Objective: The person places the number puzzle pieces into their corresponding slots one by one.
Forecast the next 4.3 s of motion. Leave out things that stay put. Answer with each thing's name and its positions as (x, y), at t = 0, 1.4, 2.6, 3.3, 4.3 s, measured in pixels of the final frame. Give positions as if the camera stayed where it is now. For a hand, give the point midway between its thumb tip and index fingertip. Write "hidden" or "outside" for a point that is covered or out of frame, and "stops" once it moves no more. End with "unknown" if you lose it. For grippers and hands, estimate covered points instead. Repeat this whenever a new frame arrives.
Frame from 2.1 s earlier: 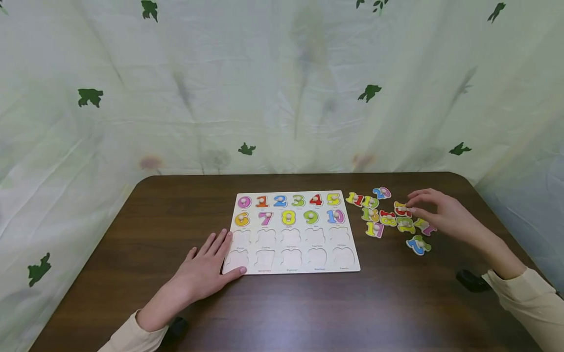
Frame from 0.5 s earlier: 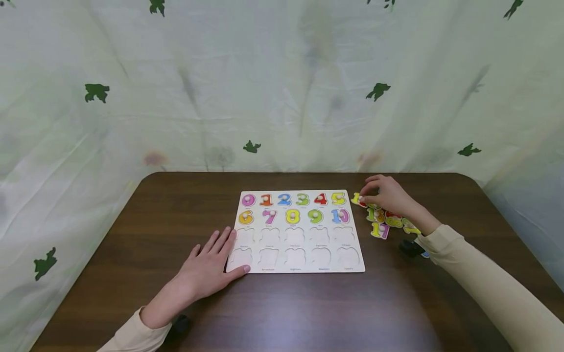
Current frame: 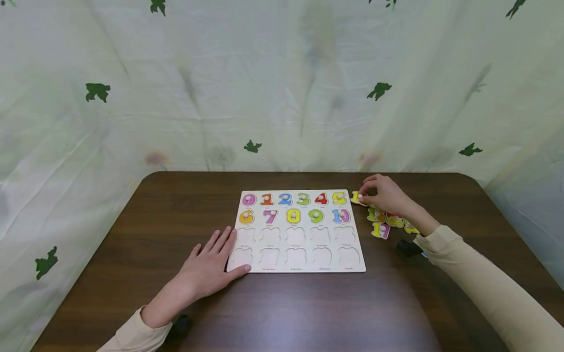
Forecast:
yellow and red number 11 piece: (359, 198) (297, 223) (244, 236) stops
right hand: (351, 198) (289, 225) (237, 236) (253, 222) (337, 201)

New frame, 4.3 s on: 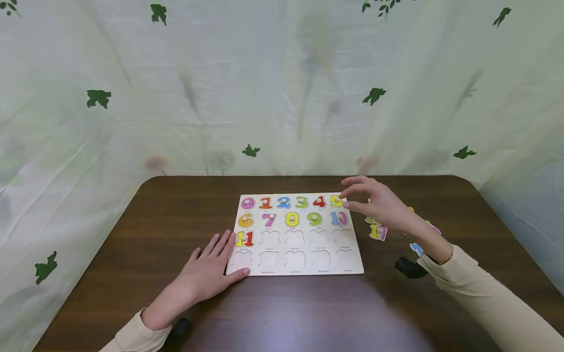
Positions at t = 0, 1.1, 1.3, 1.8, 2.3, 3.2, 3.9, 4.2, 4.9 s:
green and blue number 12 piece: (417, 248) (417, 248) (417, 248) (422, 250) (416, 251) (411, 250) (366, 237) (338, 234) (294, 233)
right hand: (334, 203) (408, 223) (413, 235) (417, 251) (410, 252) (402, 250) (359, 239) (330, 235) (285, 234)

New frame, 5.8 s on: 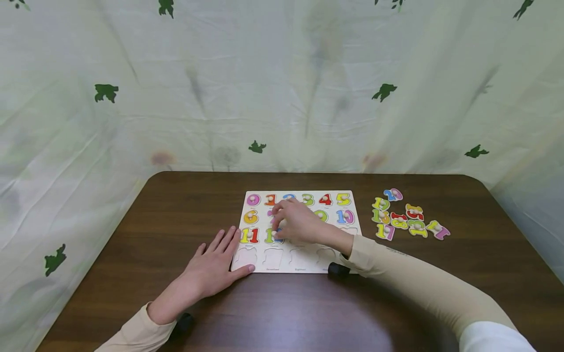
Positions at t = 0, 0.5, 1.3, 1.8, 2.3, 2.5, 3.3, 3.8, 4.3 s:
yellow and green number 13 piece: (418, 228) (418, 228) (418, 228) (418, 228) (418, 228) (418, 228) (416, 233) (413, 234) (406, 231)
right hand: (266, 235) (277, 225) (335, 209) (379, 201) (410, 220) (411, 225) (407, 232) (403, 235) (395, 231)

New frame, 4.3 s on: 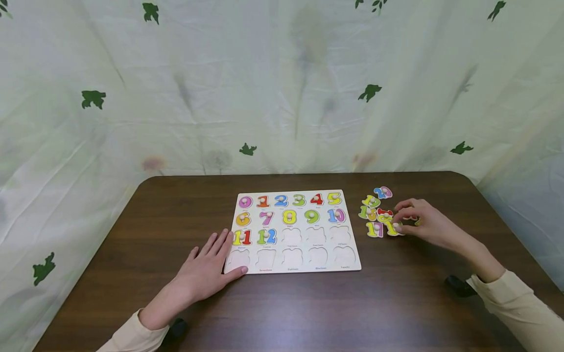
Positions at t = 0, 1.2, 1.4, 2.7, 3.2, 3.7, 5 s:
yellow and green number 13 piece: (395, 228) (339, 224) (328, 226) (291, 236) stops
right hand: (385, 228) (330, 227) (320, 229) (282, 235) (308, 221) (349, 204) (420, 224)

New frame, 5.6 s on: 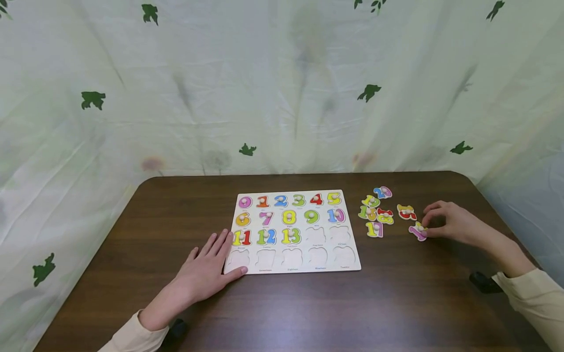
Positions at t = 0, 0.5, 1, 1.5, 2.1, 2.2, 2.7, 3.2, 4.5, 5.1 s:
pink and yellow number 14 piece: (420, 231) (419, 231) (411, 232) (388, 231) (361, 230) (359, 229) (335, 231) (317, 235) stops
right hand: (413, 232) (412, 232) (405, 234) (381, 233) (356, 232) (352, 232) (329, 233) (311, 236) (356, 214) (397, 212)

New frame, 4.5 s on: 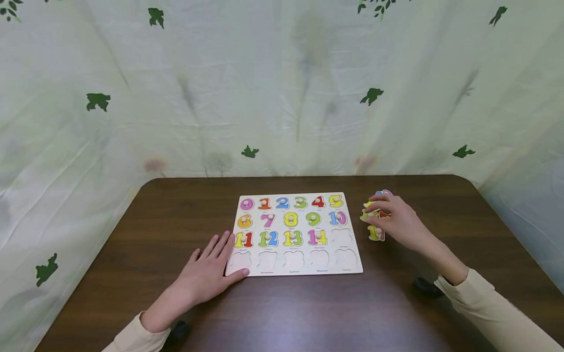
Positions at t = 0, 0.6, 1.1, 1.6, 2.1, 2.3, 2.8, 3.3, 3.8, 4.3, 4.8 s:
orange and red number 15 piece: hidden (408, 216) (408, 214) (404, 211) (387, 217) (377, 220) (349, 234) (341, 236) stops
right hand: (358, 217) (399, 215) (402, 217) (399, 212) (382, 218) (371, 222) (344, 234) (335, 236) (356, 221) (378, 219) (371, 217)

